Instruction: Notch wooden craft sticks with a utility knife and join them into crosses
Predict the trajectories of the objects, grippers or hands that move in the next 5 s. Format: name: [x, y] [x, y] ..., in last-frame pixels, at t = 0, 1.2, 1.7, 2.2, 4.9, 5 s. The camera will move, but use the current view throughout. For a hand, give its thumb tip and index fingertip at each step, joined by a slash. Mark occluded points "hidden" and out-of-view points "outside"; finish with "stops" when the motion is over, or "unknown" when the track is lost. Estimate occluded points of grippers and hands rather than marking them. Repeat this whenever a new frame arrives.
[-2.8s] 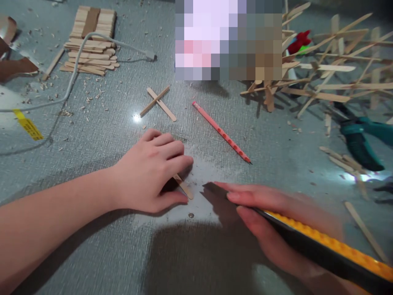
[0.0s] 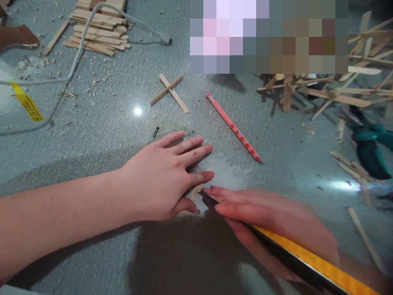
yellow and black utility knife: [295, 254] [320, 248] [325, 241] [330, 233] [293, 205] [269, 207]
pale wooden craft stick: [195, 192] [195, 191] [200, 190] [204, 192] [210, 203] [182, 182]
left hand: [198, 206]/[211, 176] [205, 212]/[206, 174] [202, 175]/[193, 175] [199, 180]/[190, 184] [177, 193]/[191, 207] [179, 169]/[184, 171]
right hand: [234, 211]/[218, 215] [245, 205]/[231, 205] unknown

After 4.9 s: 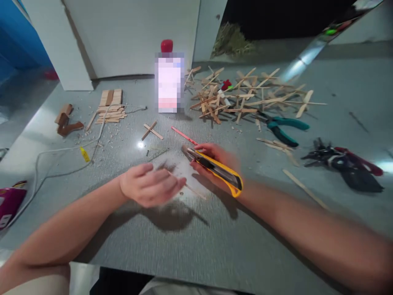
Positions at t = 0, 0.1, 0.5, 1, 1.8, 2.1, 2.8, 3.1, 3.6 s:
yellow and black utility knife: [215, 170] [207, 175] [208, 170] [230, 161] [234, 161] stops
pale wooden craft stick: [192, 189] [172, 180] [167, 174] [168, 174] [177, 165] [177, 165] [181, 164] [181, 166] [178, 167]
left hand: [166, 183]/[176, 189] [164, 169]/[168, 171] [151, 154]/[153, 150] [168, 170]/[170, 161] [177, 180]/[180, 168] [175, 174]/[180, 173] [171, 171]/[172, 174] [161, 164]/[164, 165] [108, 150]/[116, 144]
right hand: [191, 166]/[192, 153] [187, 168]/[188, 162] [198, 162]/[197, 152] [226, 147]/[227, 138] [173, 178]/[170, 170] [174, 179]/[172, 174] [178, 182]/[176, 176] [178, 183]/[176, 177] [176, 179]/[173, 174]

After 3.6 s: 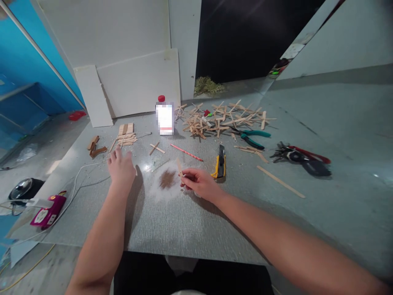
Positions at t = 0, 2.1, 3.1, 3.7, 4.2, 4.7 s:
right hand: [179, 179]/[177, 177] [181, 175]/[178, 170] [184, 175]/[185, 176] [189, 170]/[189, 169] [183, 175]/[184, 176] [183, 175]/[183, 170]

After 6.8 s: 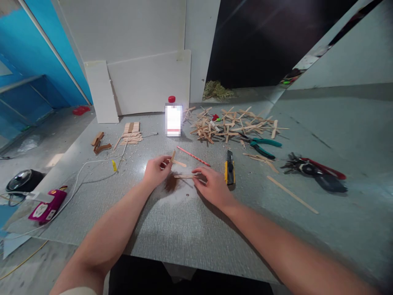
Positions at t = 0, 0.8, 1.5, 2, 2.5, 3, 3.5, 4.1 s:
pale wooden craft stick: [187, 176] [190, 167] [190, 166] [189, 166] [189, 167] [190, 168] [188, 170] [189, 172]
light notched wooden craft stick: [180, 164] [183, 176] [183, 176] [187, 177] [184, 170] [176, 159] [181, 161] [185, 164]
left hand: [171, 165]/[173, 160] [173, 164]/[172, 157] [176, 167]/[175, 162] [180, 178]/[182, 178] [172, 172]/[176, 173] [174, 168]/[176, 166] [176, 173]/[182, 166] [176, 178]/[184, 169]

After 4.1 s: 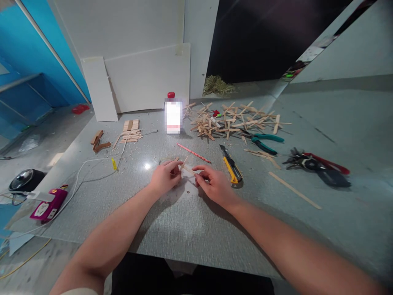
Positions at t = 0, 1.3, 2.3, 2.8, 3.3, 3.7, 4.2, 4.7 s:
yellow and black utility knife: [231, 165] [226, 156] [211, 163] [222, 163] [207, 167] [196, 184] stops
pale wooden craft stick: [189, 170] [197, 164] stops
light notched wooden craft stick: [185, 161] [190, 172] [184, 169] [177, 175] [178, 179] stops
left hand: [176, 176]/[184, 166] [178, 173]/[183, 169] [179, 177]/[183, 178] [179, 178]/[181, 168] [181, 185]/[188, 171] stops
right hand: [195, 175]/[192, 173] [220, 167]/[224, 161] [206, 166]/[203, 158] [242, 181]/[212, 153] [213, 179]/[209, 162] [210, 196]/[197, 184] [208, 195]/[195, 183] [210, 199]/[196, 183]

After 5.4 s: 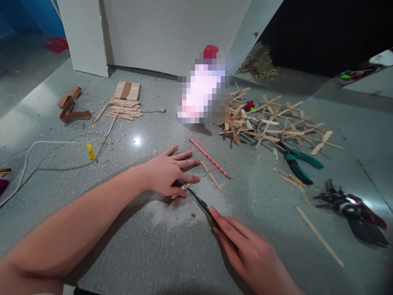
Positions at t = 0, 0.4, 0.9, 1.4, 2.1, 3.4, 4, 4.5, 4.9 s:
right hand: [219, 231]/[210, 207] [219, 231]/[209, 208] [218, 230]/[205, 206] [219, 232]/[208, 209] [223, 239]/[213, 218] [217, 228]/[207, 205] [214, 230]/[204, 206] stops

